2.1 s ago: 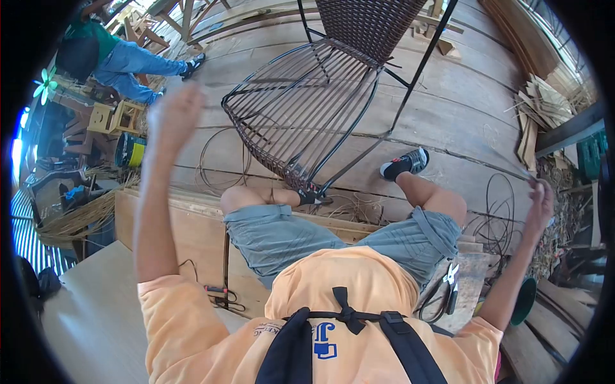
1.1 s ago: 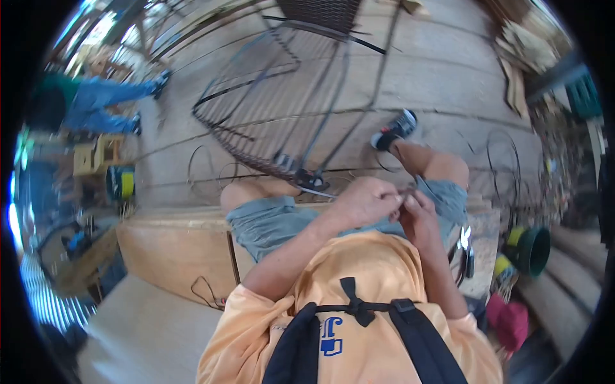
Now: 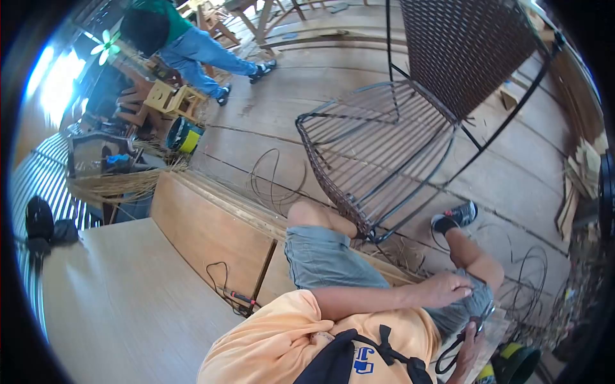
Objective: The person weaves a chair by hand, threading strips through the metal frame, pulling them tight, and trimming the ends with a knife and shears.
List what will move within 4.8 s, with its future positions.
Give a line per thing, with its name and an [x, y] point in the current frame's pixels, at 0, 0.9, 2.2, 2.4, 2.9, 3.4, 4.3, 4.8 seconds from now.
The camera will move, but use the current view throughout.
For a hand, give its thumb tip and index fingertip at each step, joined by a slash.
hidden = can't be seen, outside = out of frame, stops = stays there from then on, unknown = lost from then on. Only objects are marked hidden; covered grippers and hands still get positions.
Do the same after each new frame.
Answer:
black-handled metal shears: [471, 331] [486, 314] [454, 283] [447, 283] [478, 330] [472, 343] outside hidden
long brown weaving strip: [469, 281] [469, 271] [442, 257] [438, 260] [437, 261] [453, 313] [484, 204] [386, 289]
left hand: [469, 292]/[471, 288] [465, 275]/[465, 277] [439, 262]/[440, 259] [434, 265]/[436, 262] [431, 265]/[435, 259] [446, 335]/[454, 329] [334, 228]/[348, 236] [366, 266]/[371, 287]
right hand: [472, 325]/[471, 320] [475, 312]/[474, 308] [449, 281]/[441, 286] [440, 288]/[440, 286] [481, 323]/[471, 328] [460, 264]/[451, 259] [569, 237]/[572, 228] [390, 299]/[386, 290]

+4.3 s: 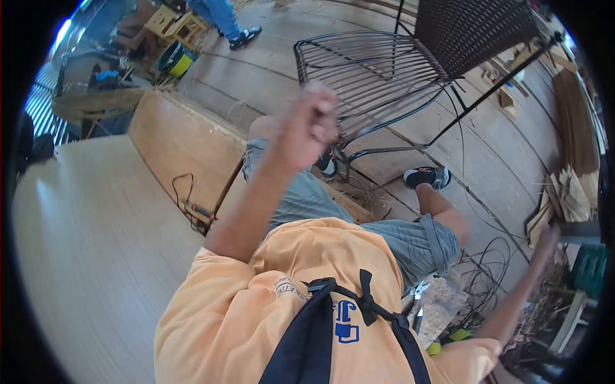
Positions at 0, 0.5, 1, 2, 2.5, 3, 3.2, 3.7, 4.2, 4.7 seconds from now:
long brown weaving strip: [461, 144] [353, 191] [383, 155] [379, 148] [372, 144] [359, 144] [356, 144] [354, 145] [354, 147] [362, 153]
left hand: [315, 91]/[327, 104] [337, 154]/[339, 181] [330, 145]/[333, 140] [337, 156]/[339, 141] [339, 159]/[340, 143] [340, 143]/[341, 132] [338, 134]/[342, 132] [337, 142]/[340, 138] [337, 145]/[340, 138] [337, 151]/[334, 143]
right hand: [540, 228]/[544, 222] [355, 209]/[352, 200] [395, 181]/[391, 177] [388, 160]/[389, 156] [380, 152]/[378, 146] [367, 147]/[363, 141] [364, 150]/[361, 146] [361, 150]/[362, 148] [362, 152]/[360, 148] [374, 153]/[376, 152]

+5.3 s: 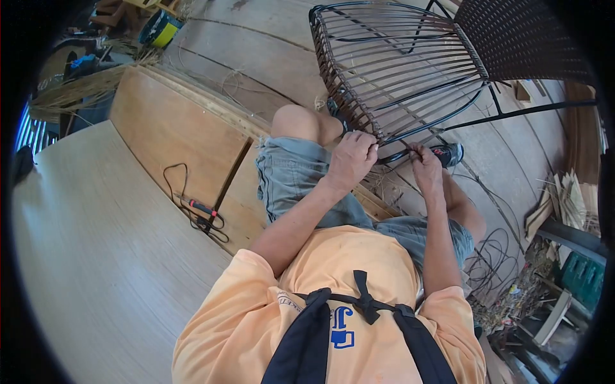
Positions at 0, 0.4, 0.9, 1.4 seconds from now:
right hand: [413, 155]/[411, 147] [417, 150]/[412, 142] [420, 145]/[412, 137] [418, 141]/[412, 135]

